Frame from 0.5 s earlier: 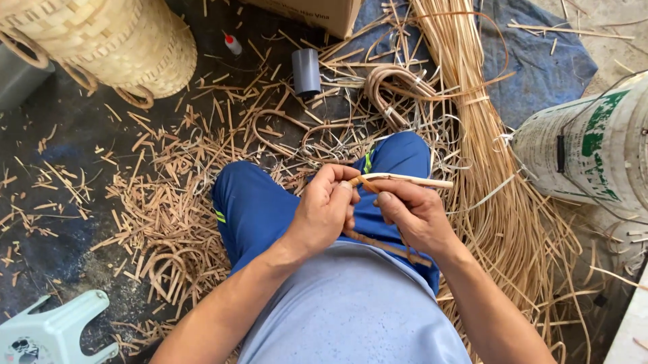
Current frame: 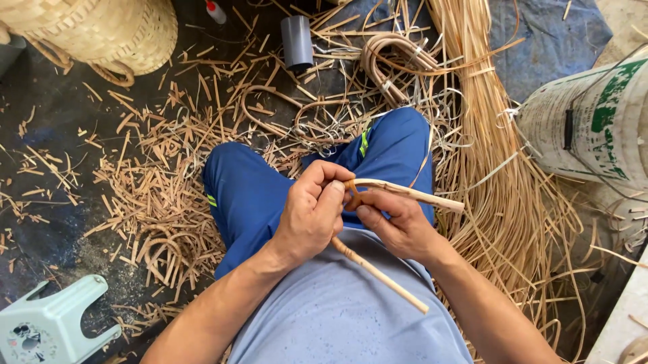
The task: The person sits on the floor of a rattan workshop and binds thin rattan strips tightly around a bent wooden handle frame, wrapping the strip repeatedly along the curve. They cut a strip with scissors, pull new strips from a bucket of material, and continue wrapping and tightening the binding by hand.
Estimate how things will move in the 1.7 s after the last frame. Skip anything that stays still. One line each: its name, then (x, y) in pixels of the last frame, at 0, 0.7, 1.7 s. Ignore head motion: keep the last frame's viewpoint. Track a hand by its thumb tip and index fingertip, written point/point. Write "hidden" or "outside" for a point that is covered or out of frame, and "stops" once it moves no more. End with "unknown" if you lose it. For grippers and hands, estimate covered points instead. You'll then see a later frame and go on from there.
bent wooden handle frame: (362, 182) (377, 186) (339, 149)
thin rattan binding strip: (353, 195) (397, 160) (383, 175)
left hand: (340, 183)/(349, 179) (362, 197)/(371, 186) (322, 163)/(323, 151)
right hand: (361, 209)/(351, 202) (395, 238)/(395, 217) (348, 213)/(364, 215)

